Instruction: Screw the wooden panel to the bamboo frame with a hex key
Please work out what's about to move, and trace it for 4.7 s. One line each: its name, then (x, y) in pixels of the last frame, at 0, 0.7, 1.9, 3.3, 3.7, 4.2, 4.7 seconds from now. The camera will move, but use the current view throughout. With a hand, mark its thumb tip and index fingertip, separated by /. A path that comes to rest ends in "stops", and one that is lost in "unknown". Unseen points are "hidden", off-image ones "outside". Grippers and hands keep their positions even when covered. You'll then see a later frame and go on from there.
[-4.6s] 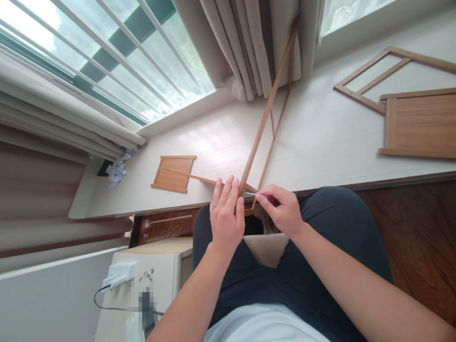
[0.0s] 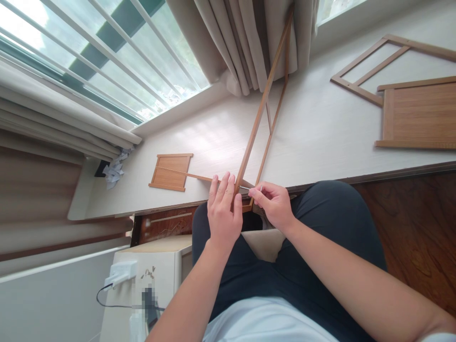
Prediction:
right hand: (250, 189)/(254, 201) (253, 192)/(251, 196) (252, 194)/(245, 193) (249, 187)/(251, 199) (252, 191)/(253, 199) (250, 191)/(249, 196) (250, 194)/(246, 196)

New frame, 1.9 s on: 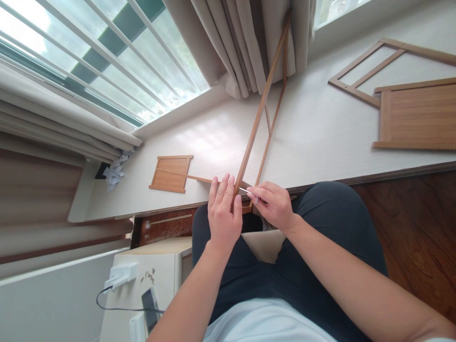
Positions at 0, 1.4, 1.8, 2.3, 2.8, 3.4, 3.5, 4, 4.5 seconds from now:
right hand: (251, 195)/(244, 194) (249, 188)/(251, 201) (252, 192)/(252, 200) (250, 192)/(248, 197) (249, 195)/(245, 197) (248, 191)/(249, 202) stops

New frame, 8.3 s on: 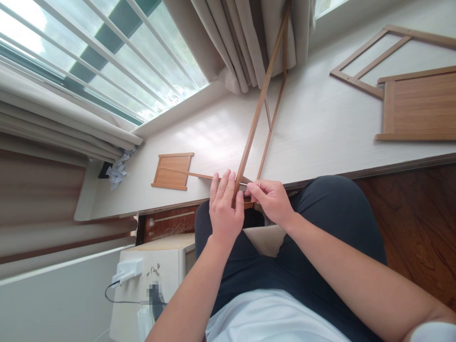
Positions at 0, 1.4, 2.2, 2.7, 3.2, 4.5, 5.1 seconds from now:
left hand: (238, 192)/(236, 172) (238, 192)/(235, 172) (238, 192)/(236, 172) (238, 192)/(235, 172) (239, 192)/(235, 172) (218, 255)/(226, 239) (215, 257)/(224, 240)
right hand: (248, 184)/(247, 197) (249, 188)/(247, 195) (249, 189)/(246, 194) (247, 188)/(246, 196) (246, 189)/(246, 196) (258, 198)/(256, 189) (258, 197)/(254, 189)

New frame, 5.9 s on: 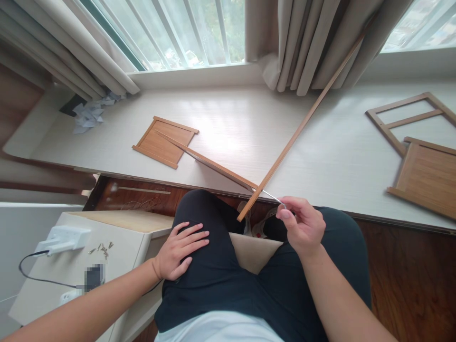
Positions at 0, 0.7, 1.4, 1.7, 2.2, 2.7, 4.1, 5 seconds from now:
right hand: (280, 211)/(278, 203) (284, 205)/(276, 204) (287, 199)/(280, 196) (289, 199)/(286, 194) (285, 205)/(285, 198) (279, 206)/(280, 201) (280, 205)/(273, 211) (280, 206)/(276, 197)

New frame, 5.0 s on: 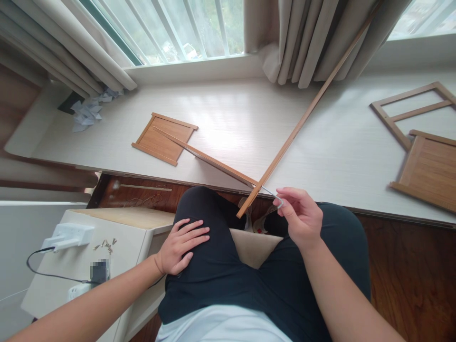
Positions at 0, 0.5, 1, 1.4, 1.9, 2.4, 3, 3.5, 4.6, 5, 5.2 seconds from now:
right hand: (279, 202)/(276, 193) (278, 206)/(277, 201) (276, 206)/(276, 200) (276, 206)/(276, 201) (277, 204)/(278, 199) (277, 204)/(278, 199) (276, 203)/(277, 199) (275, 201)/(276, 197) (278, 195)/(275, 199) stops

